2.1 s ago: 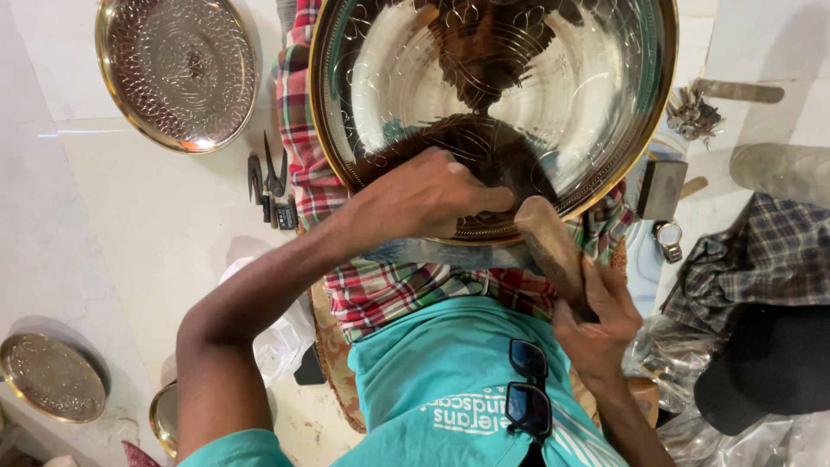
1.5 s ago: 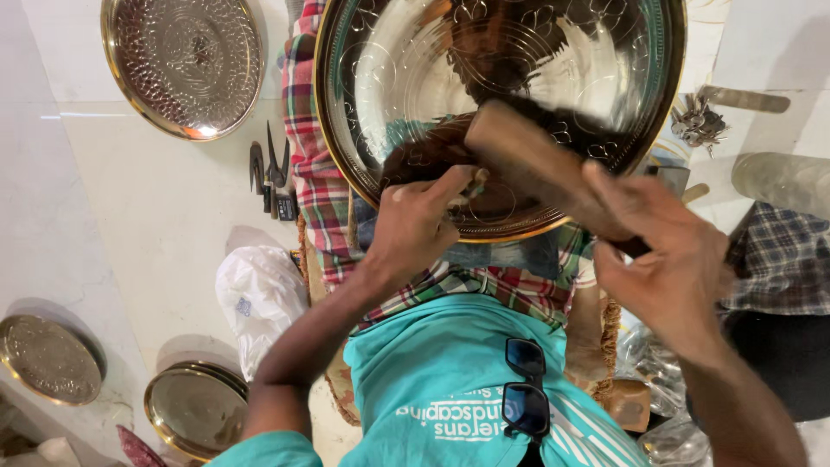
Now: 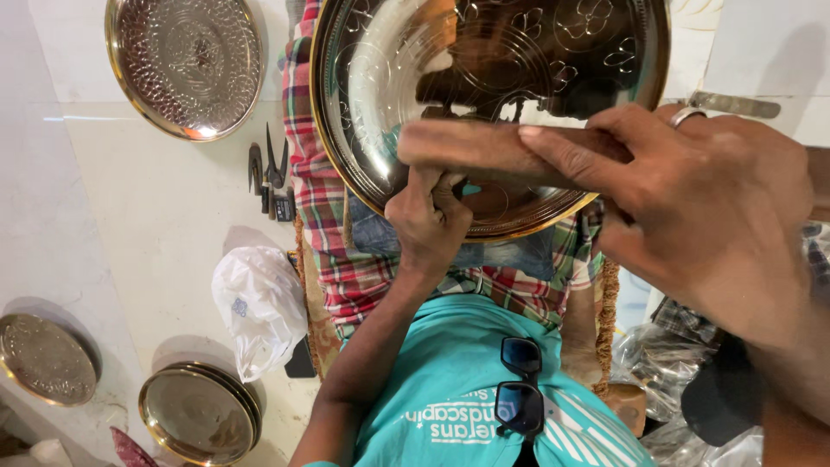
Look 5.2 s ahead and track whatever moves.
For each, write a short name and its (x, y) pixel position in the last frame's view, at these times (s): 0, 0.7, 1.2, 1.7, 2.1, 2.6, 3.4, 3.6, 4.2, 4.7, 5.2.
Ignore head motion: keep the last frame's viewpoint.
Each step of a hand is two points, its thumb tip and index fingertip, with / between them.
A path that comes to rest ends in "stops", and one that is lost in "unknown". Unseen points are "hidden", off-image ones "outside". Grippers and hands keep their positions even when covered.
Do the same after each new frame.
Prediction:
wooden striking stick: (584, 161) (565, 175) (570, 224) (571, 228) (560, 160) (565, 148) (560, 154) (573, 188) (631, 226) (566, 154) (562, 144)
small metal engraving chisel: (449, 184) hidden hidden (461, 159) (459, 160) (455, 178) (473, 147) (496, 154) (508, 173) (454, 161) (447, 176)
left hand: (443, 175)/(444, 153) (451, 187)/(466, 166) (481, 188)/(516, 171) (440, 177)/(466, 142) (437, 180)/(458, 145) (443, 183)/(445, 160) (441, 169)/(466, 126) (458, 159)/(499, 136) (479, 170)/(505, 160) (438, 180)/(455, 145) (438, 187)/(435, 136)
right hand: (619, 202)/(549, 131) (604, 208)/(579, 142) (594, 277)/(622, 224) (559, 277)/(599, 226) (608, 228)/(582, 161) (630, 200)/(560, 116) (555, 234)/(580, 155) (548, 259)/(589, 200) (592, 263)/(614, 213) (613, 200)/(603, 135) (608, 184)/(536, 110)

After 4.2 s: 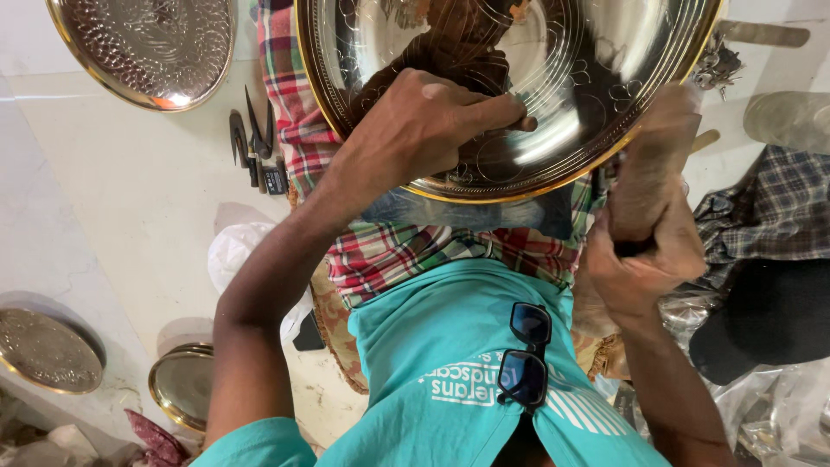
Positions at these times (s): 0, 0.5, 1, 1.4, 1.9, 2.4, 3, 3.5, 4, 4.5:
wooden striking stick: (648, 175) (586, 98) (583, 87) (580, 89) (571, 77) (624, 157) (570, 225) (595, 130) (585, 116) (566, 98)
small metal engraving chisel: (517, 125) (457, 115) (450, 133) (448, 132) (464, 120) (507, 118) (522, 172) (494, 115) (476, 122) (457, 130)
left hand: (485, 124)/(514, 111) (440, 138)/(458, 97) (440, 145)/(435, 88) (435, 142)/(433, 97) (446, 142)/(462, 97) (462, 132)/(500, 104) (484, 142)/(530, 145) (460, 129)/(495, 101) (443, 159)/(441, 113) (446, 147)/(451, 105)
right hand: (606, 216)/(631, 162) (636, 148)/(630, 74) (631, 130)/(555, 47) (655, 142)/(566, 53) (623, 156)/(622, 64) (618, 213)/(664, 139) (565, 258)/(597, 219) (623, 198)/(653, 125) (657, 164)/(567, 83) (630, 157)/(582, 58)

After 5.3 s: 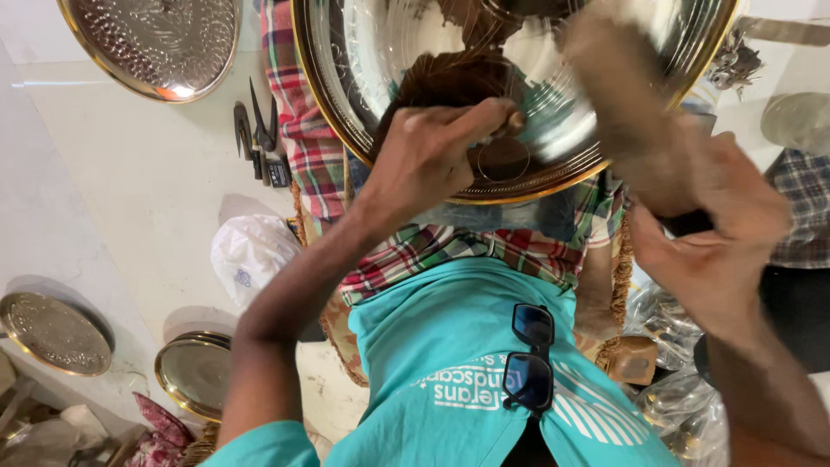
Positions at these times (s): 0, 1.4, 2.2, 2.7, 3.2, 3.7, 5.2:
wooden striking stick: (638, 123) (786, 108) (573, 127) (544, 107) (572, 150) (582, 197) (590, 127)
small metal engraving chisel: (506, 126) (349, 41) (459, 148) (457, 149) (484, 141) hidden (459, 153)
large shiny gold-rimmed metal plate: (514, 18) outside (511, 8) stops
left hand: (466, 133)/(508, 114) (362, 19)/(351, 7) (448, 169)/(456, 126) (448, 169)/(456, 140) (460, 173)/(478, 142) (488, 156)/(527, 144) (449, 166)/(453, 136)
right hand: (643, 196)/(662, 141) (684, 103)/(780, 113) (611, 213)/(627, 129) (637, 172)/(548, 84) (622, 220)/(634, 152) (594, 261)/(621, 209) (669, 183)/(596, 102)

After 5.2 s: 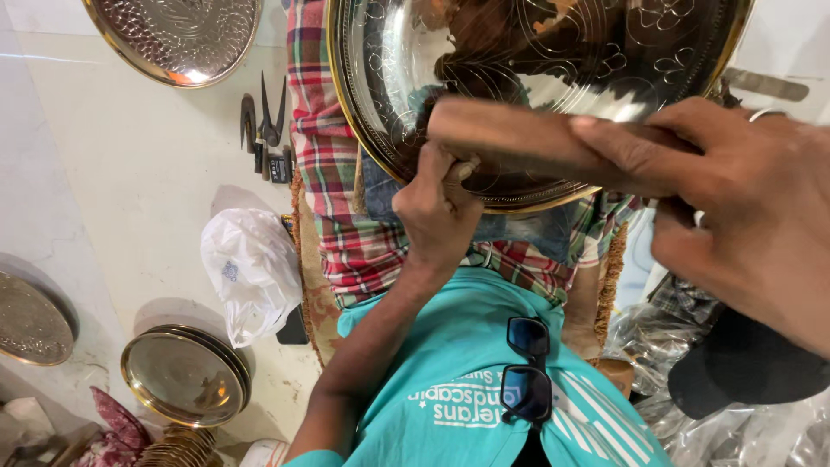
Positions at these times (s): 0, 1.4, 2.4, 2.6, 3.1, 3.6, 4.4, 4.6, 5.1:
wooden striking stick: (590, 152) (619, 234) (577, 150) (567, 148) (577, 102) (545, 121) (508, 110) (512, 108) (566, 67)
small metal engraving chisel: (462, 166) (538, 172) (500, 145) (486, 152) (481, 145) (446, 153) (455, 165) (458, 162) (476, 157)
left hand: (451, 177)/(458, 149) (501, 149)/(557, 148) (463, 177)/(499, 131) (462, 175)/(496, 127) (464, 181)/(483, 130) (439, 156)/(448, 137) (446, 177)/(450, 154) (446, 181)/(454, 158) (458, 185)/(478, 141)
right hand: (659, 211)/(598, 129) (578, 272)/(606, 239) (621, 214)/(631, 145) (622, 217)/(622, 133) (618, 186)/(601, 109) (581, 196)/(578, 102) (556, 157)/(490, 90) (552, 150)/(491, 82) (588, 163)/(596, 56)

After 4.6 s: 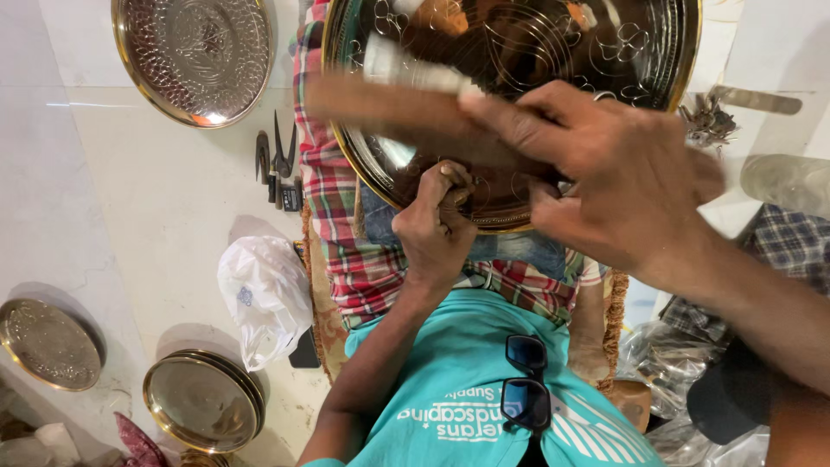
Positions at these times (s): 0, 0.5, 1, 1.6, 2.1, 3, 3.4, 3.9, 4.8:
wooden striking stick: (499, 134) (546, 95) (643, 225) (601, 284) (571, 250) (609, 177) (536, 130) (580, 154) (528, 153)
small metal engraving chisel: (456, 185) (474, 180) (512, 191) (512, 212) (518, 191) (487, 179) (452, 184) (443, 204) (462, 194)
left hand: (446, 204)/(452, 181) (458, 207)/(474, 165) (477, 203)/(527, 180) (481, 194)/(528, 205) (461, 181)/(533, 177) (456, 198)/(494, 158) (451, 206)/(447, 160) (446, 209)/(434, 180) (454, 204)/(456, 172)
right hand: (541, 171)/(476, 112) (577, 182)/(571, 85) (585, 280)/(599, 250) (556, 313)/(588, 280) (557, 297)/(593, 255) (605, 243)/(631, 171) (631, 201)/(561, 124) (594, 191)/(503, 121) (577, 199)/(518, 122)

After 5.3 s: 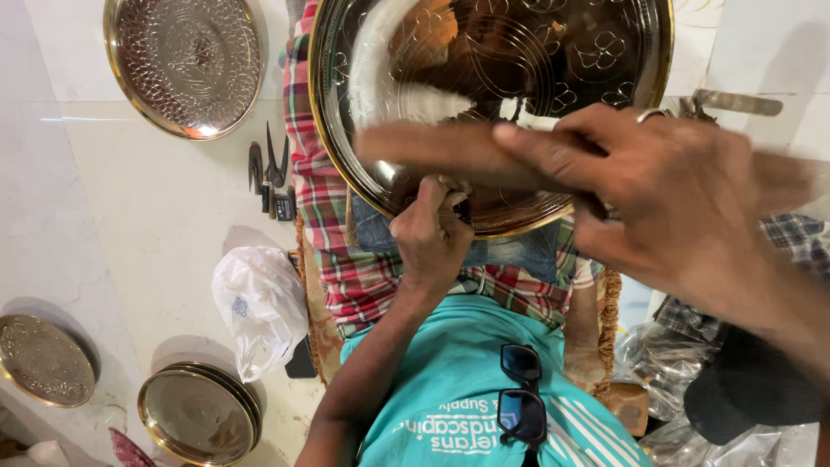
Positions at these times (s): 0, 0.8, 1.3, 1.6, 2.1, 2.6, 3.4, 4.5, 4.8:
wooden striking stick: (564, 163) (581, 228) (565, 263) (571, 270) (587, 289) (588, 271) (582, 239) (606, 201) (561, 190)
small metal engraving chisel: (455, 201) (500, 193) (502, 206) (507, 201) (511, 215) (506, 206) (490, 188) (481, 180) (453, 184)
left hand: (446, 206)/(452, 178) (468, 205)/(509, 179) (471, 200)/(517, 196) (479, 188)/(525, 188) (476, 198)/(524, 207) (479, 194)/(527, 192) (449, 192)/(499, 179) (446, 195)/(486, 168) (437, 210)/(457, 168)
right hand: (584, 200)/(514, 129) (587, 274)/(611, 215) (572, 310)/(608, 267) (547, 311)/(583, 276) (548, 313)/(584, 289) (563, 306)/(591, 272) (552, 290)/(596, 239) (590, 250)/(620, 194) (593, 239)/(585, 161)

